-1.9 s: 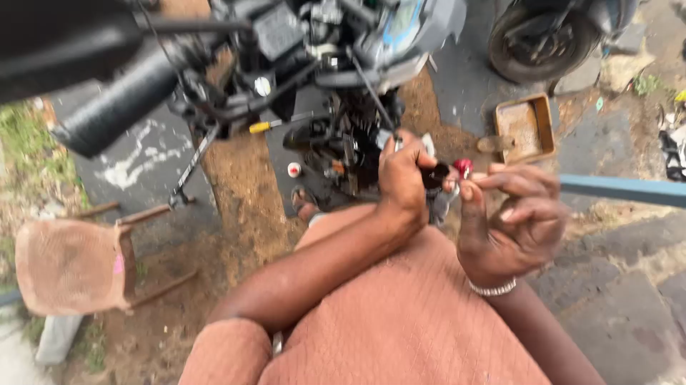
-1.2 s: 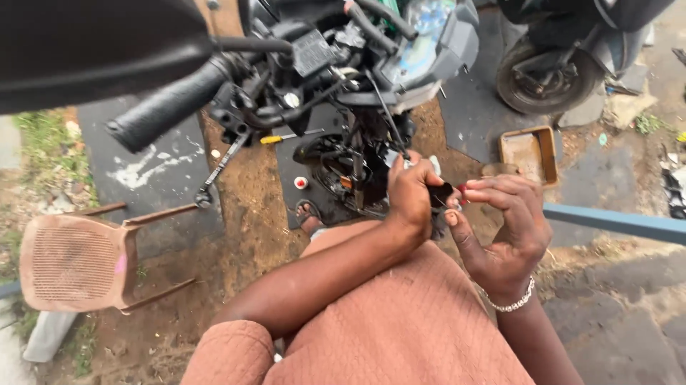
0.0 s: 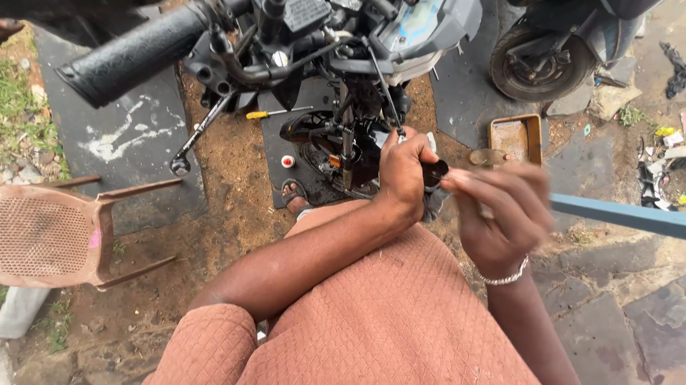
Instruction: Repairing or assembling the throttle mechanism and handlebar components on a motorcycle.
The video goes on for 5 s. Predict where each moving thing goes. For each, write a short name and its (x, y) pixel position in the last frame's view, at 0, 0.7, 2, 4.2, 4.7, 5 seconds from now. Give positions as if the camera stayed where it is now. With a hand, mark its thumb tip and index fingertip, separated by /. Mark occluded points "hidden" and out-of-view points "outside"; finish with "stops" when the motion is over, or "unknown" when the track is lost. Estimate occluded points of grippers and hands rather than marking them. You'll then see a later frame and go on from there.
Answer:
black round ribbed cap: (434, 172) (441, 170) (517, 149) (520, 46) (540, 50) (553, 53)
throttle cable with metal elbow: (400, 130) (412, 126) (475, 122) (477, 65) (499, 65) (499, 67)
dirty white rag: (430, 144) (440, 140) (354, 123) hidden hidden hidden
left hand: (431, 153)/(416, 153) (438, 148)/(432, 143) (466, 138)/(491, 110) (497, 74)/(485, 66) stops
right hand: (447, 179)/(455, 177) (436, 196)/(456, 143) (500, 161)/(526, 129) (530, 60)/(532, 59) unknown

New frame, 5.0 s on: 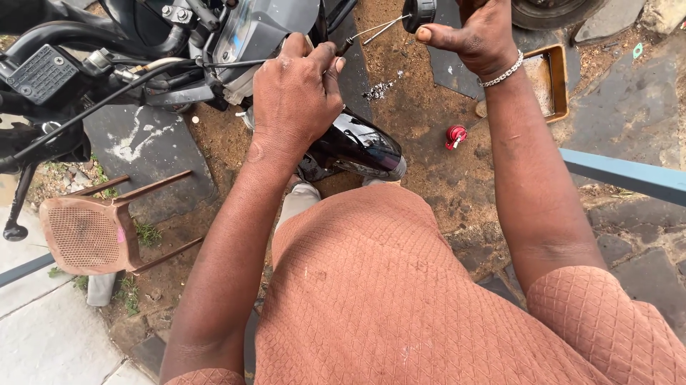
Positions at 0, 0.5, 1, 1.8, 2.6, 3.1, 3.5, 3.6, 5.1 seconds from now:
black round ribbed cap: (415, 17) (419, 26) (399, 105) (321, 150) (192, 161) (194, 116) (229, 109) (233, 110) (359, 150)
throttle cable with metal elbow: (345, 46) (339, 57) (329, 92) (269, 125) (191, 107) (172, 81) (178, 86) (181, 87) (269, 133)
dirty white rag: hidden hidden hidden hidden (187, 163) (160, 88) (144, 93) (146, 91) (210, 118)
left hand: (340, 61)/(332, 51) (334, 69)/(328, 65) (348, 97)/(332, 81) (315, 130)/(304, 92) (208, 162)/(222, 136) (202, 120)/(206, 109) (203, 115)/(209, 107) (206, 116)/(213, 109) (279, 176)/(279, 134)

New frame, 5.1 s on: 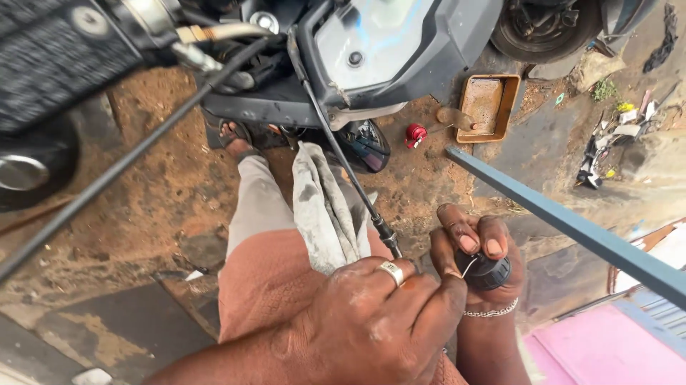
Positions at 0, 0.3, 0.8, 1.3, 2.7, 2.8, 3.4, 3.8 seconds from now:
black round ribbed cap: (483, 269) (482, 273) (475, 278) (466, 270) (447, 229) (454, 236) (447, 253) (451, 261)
throttle cable with metal elbow: (384, 231) (377, 228) (380, 248) (387, 249) (361, 230) (361, 230) (345, 237) (352, 237)
dirty white rag: (330, 214) (327, 210) (319, 210) (315, 212) (308, 201) (315, 208) (293, 248) (290, 254)
left hand: (435, 319)/(448, 277) (433, 299)/(437, 278) (438, 300)/(428, 302) (425, 317)/(418, 305) (419, 261)/(413, 251) (421, 267)/(415, 253) (415, 285)/(402, 284) (414, 302)/(404, 294)
right hand: (506, 260)/(497, 258) (493, 261)/(488, 260) (481, 262)/(476, 264) (458, 290)/(474, 256) (445, 242)/(453, 211) (452, 230)/(450, 212) (429, 257)/(439, 223) (428, 256)/(443, 231)

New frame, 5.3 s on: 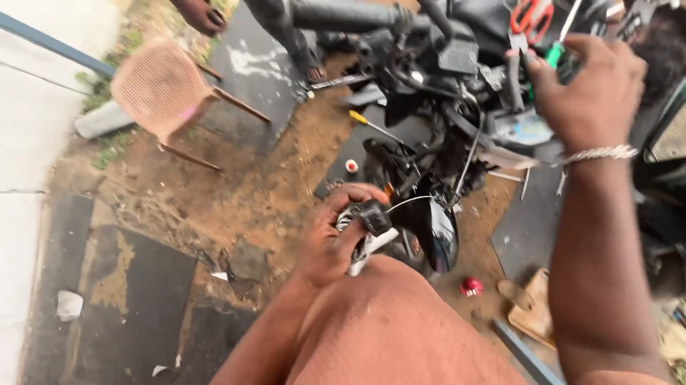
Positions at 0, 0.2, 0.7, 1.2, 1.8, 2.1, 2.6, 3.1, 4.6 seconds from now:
black round ribbed cap: (372, 217) (369, 207) (348, 183) (367, 173) (394, 169) (401, 172) (385, 161) (373, 165) (385, 179)
throttle cable with metal elbow: (457, 195) (447, 182) (438, 165) (454, 148) (487, 141) (494, 143) (491, 146) (480, 155) (484, 160)
dirty white rag: (367, 241) (371, 233) (358, 218) (378, 196) (396, 191) (420, 164) (406, 163) (402, 168) (413, 174)
black-handled pliers: (520, 71) (515, 67) (545, 43) (448, 235) (443, 232) (446, 230) (431, 202) (427, 195) (419, 221)
left hand: (372, 211)/(371, 201) (368, 201)/(367, 190) (343, 191)/(368, 172) (355, 164)/(381, 161) (389, 162)/(406, 161) (395, 173)/(412, 162) (385, 170)/(395, 149) (367, 161)/(384, 151) (385, 154)/(394, 175)
right hand: (524, 67)/(557, 39) (506, 91)/(557, 63) (540, 80)/(551, 81) (453, 259)/(459, 224) (447, 260)/(457, 212) (449, 259)/(460, 213) (435, 234)/(440, 173) (435, 218)/(439, 169) (433, 249)/(421, 198)

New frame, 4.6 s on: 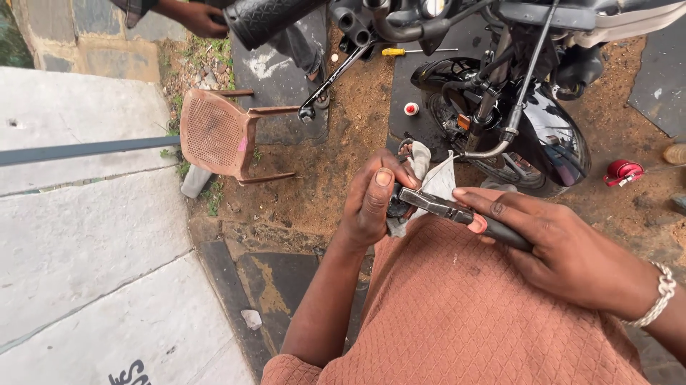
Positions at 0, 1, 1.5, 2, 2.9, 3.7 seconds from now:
black round ribbed cap: (397, 201) (408, 208) (412, 204) (418, 194) (387, 187) (350, 141)
throttle cable with metal elbow: (511, 130) (525, 137) (534, 138) (538, 146) (517, 151) (477, 129)
dirty white rag: (427, 182) (408, 163) (445, 171) (462, 170) (451, 181) (361, 185)
black-handled pliers: (463, 216) (465, 234) (457, 235) (459, 232) (468, 235) (533, 299)
left hand: (383, 177)/(407, 188) (398, 199)/(398, 184) (391, 191)/(398, 180) (387, 170)/(404, 172) (351, 168)/(375, 176) (363, 123)/(388, 98)
right hand: (490, 249)/(454, 192) (490, 278)/(469, 205) (493, 282)/(461, 234) (470, 274)/(459, 244) (475, 278)/(458, 245) (521, 314)/(533, 306)

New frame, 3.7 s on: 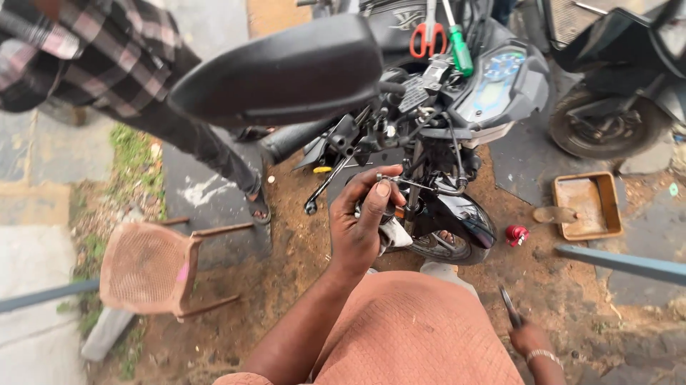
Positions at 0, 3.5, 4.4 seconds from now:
throttle cable with metal elbow: (462, 178) hidden outside
dirty white rag: (393, 232) (497, 324) (481, 318)
left hand: (385, 189)/(396, 170) (482, 325)/(473, 306) (464, 318)/(457, 292)

